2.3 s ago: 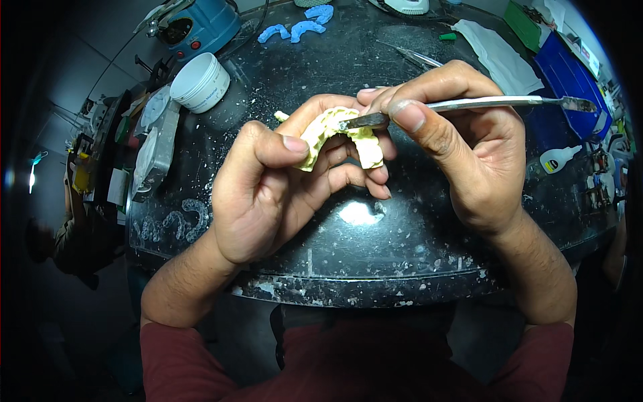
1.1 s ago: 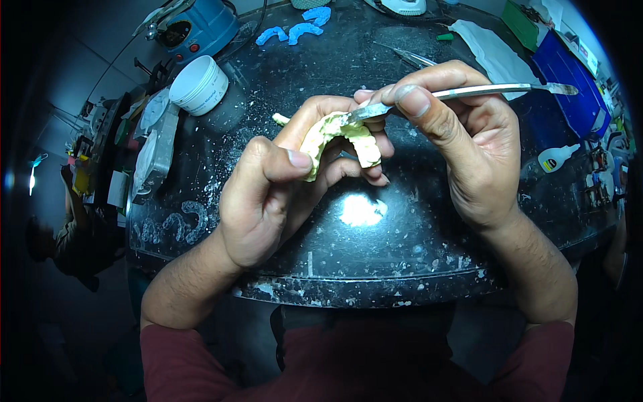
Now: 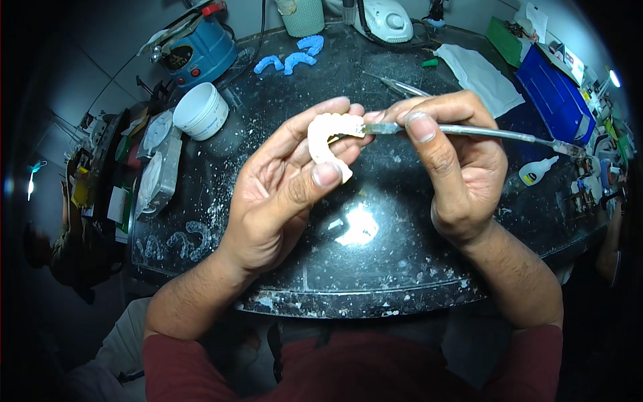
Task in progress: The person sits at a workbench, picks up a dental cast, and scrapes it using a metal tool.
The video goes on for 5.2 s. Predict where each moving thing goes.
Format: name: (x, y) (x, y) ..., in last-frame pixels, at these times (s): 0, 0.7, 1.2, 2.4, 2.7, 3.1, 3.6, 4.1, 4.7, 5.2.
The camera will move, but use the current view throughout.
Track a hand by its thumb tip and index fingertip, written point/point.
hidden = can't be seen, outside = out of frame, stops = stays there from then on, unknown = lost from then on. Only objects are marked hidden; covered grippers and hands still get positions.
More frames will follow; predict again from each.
yellow horseshoe-shaped dental cast: (318, 136) (321, 145) (323, 156) (325, 163) stops
metal scraping spatula: (472, 132) (469, 134) (465, 140) (464, 140) (458, 143) (457, 144) (458, 145) (456, 147) (461, 148) (456, 145)
left hand: (333, 155)/(337, 102) (350, 175)/(340, 102) (364, 190)/(344, 112) (371, 210)/(341, 110) (368, 212)/(340, 111) (370, 214)/(341, 112) (370, 212)/(339, 112) (374, 222)/(338, 110) (367, 217)/(339, 106) (370, 216)/(341, 107)
right hand: (425, 122)/(416, 116) (421, 126)/(412, 122) (417, 134)/(412, 131) (419, 138)/(411, 135) (413, 145)/(406, 139) (408, 143)/(401, 138) (408, 146)/(402, 136) (416, 148)/(406, 140) (407, 150)/(400, 138) (409, 150)/(401, 140)

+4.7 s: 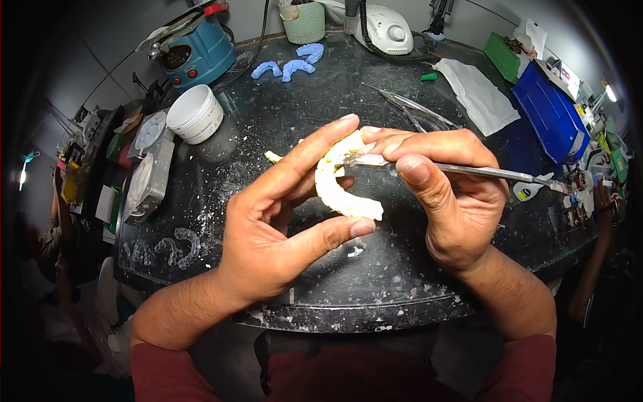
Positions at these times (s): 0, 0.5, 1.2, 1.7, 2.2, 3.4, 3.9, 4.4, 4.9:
metal scraping spatula: (463, 170) (459, 167) (452, 164) (451, 166) (448, 164) (449, 167) (449, 159) stops
right hand: (410, 171)/(402, 158) (411, 171)/(402, 159) (407, 170)/(395, 159) (402, 170)/(390, 164) (405, 169)/(390, 163) (403, 170)/(388, 167) (404, 170)/(384, 165) (416, 162)/(391, 159) (403, 164)/(384, 159)

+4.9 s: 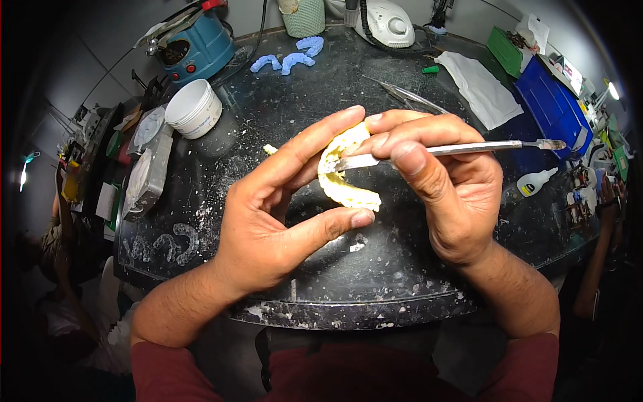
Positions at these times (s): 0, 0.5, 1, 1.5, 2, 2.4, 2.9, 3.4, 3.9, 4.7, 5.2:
yellow horseshoe-shaped dental cast: (328, 171) (323, 151) (310, 160) (295, 165) (287, 181) (296, 205) (331, 161) (313, 159) (308, 163) (340, 150) (339, 151)
metal scraping spatula: (453, 150) (440, 220) (459, 144) (466, 143) (475, 131) (446, 159) (502, 154) (462, 150) (451, 152) (458, 151) (458, 148)
left hand: (366, 224)/(341, 112) (356, 210)/(344, 117) (356, 204)/(339, 117) (322, 164)/(329, 114) (273, 132)/(311, 151) (289, 165)/(318, 180) (333, 175)/(333, 153) (335, 176)/(334, 142) (319, 181)/(325, 128) (338, 188)/(326, 109) (335, 187)/(326, 108)
right hand: (405, 155)/(385, 150) (409, 211)/(368, 190) (441, 130)/(420, 86) (446, 127)/(410, 128) (468, 111)/(421, 103) (399, 157)/(396, 123) (480, 124)/(421, 85) (440, 123)/(402, 100) (409, 161)/(390, 147) (440, 154)/(418, 140) (434, 154)/(415, 142)

